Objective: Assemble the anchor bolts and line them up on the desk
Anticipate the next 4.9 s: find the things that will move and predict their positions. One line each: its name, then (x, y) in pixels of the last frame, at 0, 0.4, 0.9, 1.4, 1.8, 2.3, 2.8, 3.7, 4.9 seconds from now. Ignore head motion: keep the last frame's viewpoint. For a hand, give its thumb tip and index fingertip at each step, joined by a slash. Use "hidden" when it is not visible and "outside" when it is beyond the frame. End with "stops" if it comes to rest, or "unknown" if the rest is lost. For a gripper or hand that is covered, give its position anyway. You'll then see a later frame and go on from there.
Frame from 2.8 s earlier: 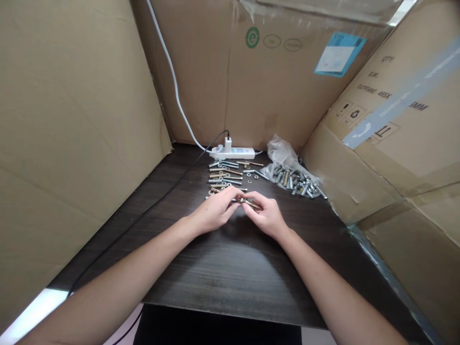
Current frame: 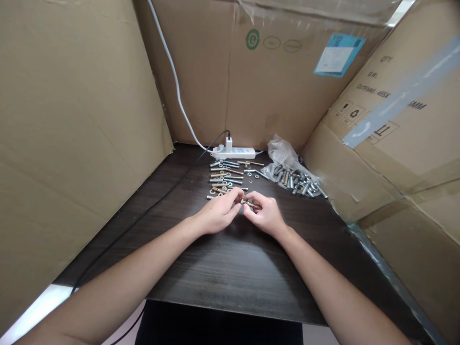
hex nut: (241, 201) hidden hidden hidden hidden (235, 222) stops
left hand: (240, 206)/(243, 203) (240, 201)/(236, 211) (242, 202)/(232, 211) (239, 216)/(234, 215) (238, 223)/(231, 222) (239, 224)/(231, 224) (242, 211)/(246, 208) (241, 210)/(242, 209) (244, 211)/(248, 210)
right hand: (245, 208)/(243, 205) (243, 210)/(241, 207) (245, 208)/(244, 206) (250, 202)/(250, 201) (249, 203)/(249, 202) (249, 203)/(249, 202) (247, 208)/(243, 208) (245, 208)/(241, 210) (245, 207)/(244, 216)

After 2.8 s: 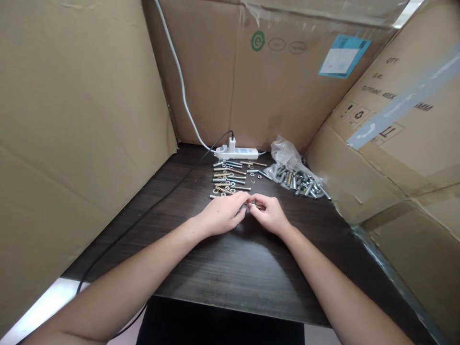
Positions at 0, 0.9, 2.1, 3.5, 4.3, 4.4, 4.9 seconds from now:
right hand: (250, 207)/(246, 207) (248, 208)/(244, 210) (249, 206)/(247, 215) (247, 205)/(248, 217) (246, 207)/(249, 219) (247, 206)/(252, 218) (254, 199)/(257, 213)

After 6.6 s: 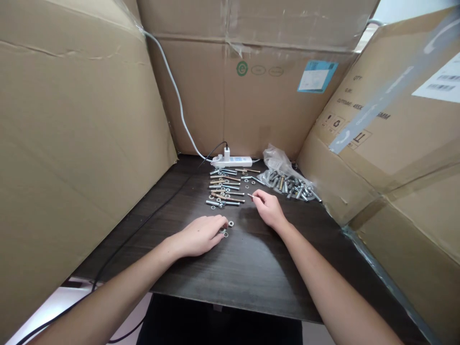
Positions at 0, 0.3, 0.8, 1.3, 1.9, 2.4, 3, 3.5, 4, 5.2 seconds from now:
gold anchor bolt: (253, 196) (253, 196) (254, 197) (258, 193) (262, 193) (253, 214) (248, 218) (251, 213) (245, 208) (244, 210)
hex nut: (231, 223) (231, 224) (234, 217) (231, 216) (231, 216) (231, 216) (232, 218) (240, 223) stops
gold anchor sleeve: hidden hidden hidden hidden hidden hidden hidden hidden (239, 208) (221, 221)
left hand: (224, 234)/(227, 231) (225, 233)/(231, 225) (224, 230)/(234, 218) (222, 218)/(229, 210) (232, 219)/(232, 217) (210, 186)/(214, 190) (215, 191)/(219, 196) (216, 192)/(219, 197) (235, 208)/(237, 206) (221, 225)/(221, 221)
right hand: (255, 198)/(255, 204) (254, 200)/(253, 204) (254, 199)/(254, 205) (259, 196)/(258, 201) (261, 192)/(259, 196) (242, 214)/(243, 218) (237, 220)/(235, 222) (245, 215)/(241, 218) (239, 208)/(239, 207) (245, 217)/(246, 212)

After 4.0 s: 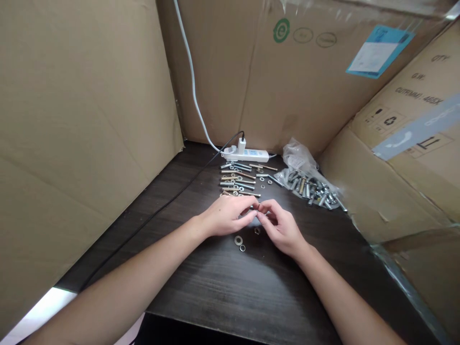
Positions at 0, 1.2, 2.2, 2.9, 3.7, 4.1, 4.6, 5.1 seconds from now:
gold anchor bolt: (262, 211) (266, 218) (283, 221) (296, 190) (288, 188) (291, 186) (286, 187) (286, 187)
hex nut: (257, 231) (257, 231) (269, 223) (273, 205) (277, 190) stops
gold anchor sleeve: (254, 210) (233, 224) hidden hidden (265, 183) (262, 180) stops
left hand: (256, 215)/(257, 211) (237, 234)/(237, 227) (265, 256)/(275, 232) (272, 198)/(281, 199) (265, 182)/(263, 180) (263, 178)/(261, 177) (247, 200)/(248, 206) (249, 206)/(252, 212)
right hand: (260, 214)/(259, 213) (263, 223)/(263, 216) (276, 227)/(273, 223) (289, 194)/(285, 190) (292, 193)/(282, 187) (292, 190)/(284, 184) (292, 197)/(281, 199) (280, 201)/(269, 197)

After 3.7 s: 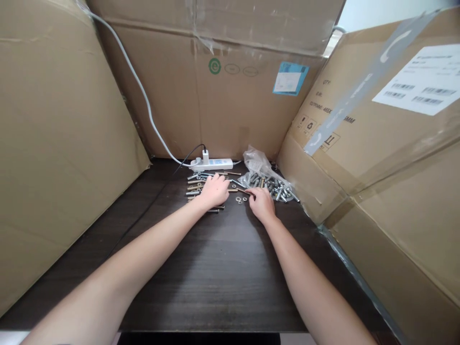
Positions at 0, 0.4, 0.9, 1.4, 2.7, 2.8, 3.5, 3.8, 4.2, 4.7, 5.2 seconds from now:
left hand: (228, 189)/(227, 188) (225, 186)/(224, 185) (207, 208)/(209, 214) (208, 213)/(212, 218) (206, 214)/(207, 221) (206, 214)/(207, 221) (206, 215)/(206, 223) (205, 215)/(206, 222) (204, 212)/(204, 218) (205, 213)/(206, 220) (206, 214)/(207, 221)
right hand: (253, 196)/(245, 192) (252, 193)/(246, 189) (251, 199)/(243, 203) (242, 204)/(234, 202) (270, 192)/(269, 189) (269, 192)/(268, 189) (279, 194)/(279, 191) (277, 194)/(276, 191) (281, 195)/(283, 192) (278, 196)/(281, 195) (278, 194)/(278, 192)

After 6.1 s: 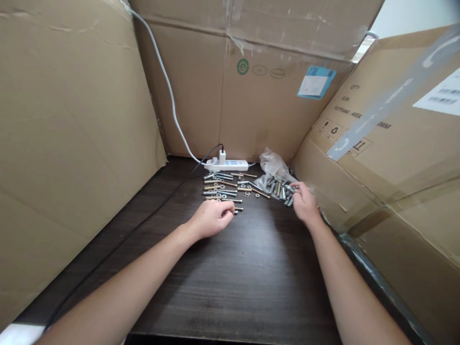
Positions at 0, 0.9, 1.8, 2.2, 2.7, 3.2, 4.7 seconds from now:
silver anchor bolt: (294, 186) (244, 211) stops
left hand: (228, 213)/(230, 220) (237, 212)/(236, 214) (242, 213)/(233, 223) (240, 211)/(236, 217) stops
right hand: (296, 194)/(290, 187) (241, 217)/(235, 212) (243, 220)/(240, 216) (241, 218)/(239, 215) (240, 220)/(238, 217) (241, 220)/(237, 217) (242, 217)/(240, 215)

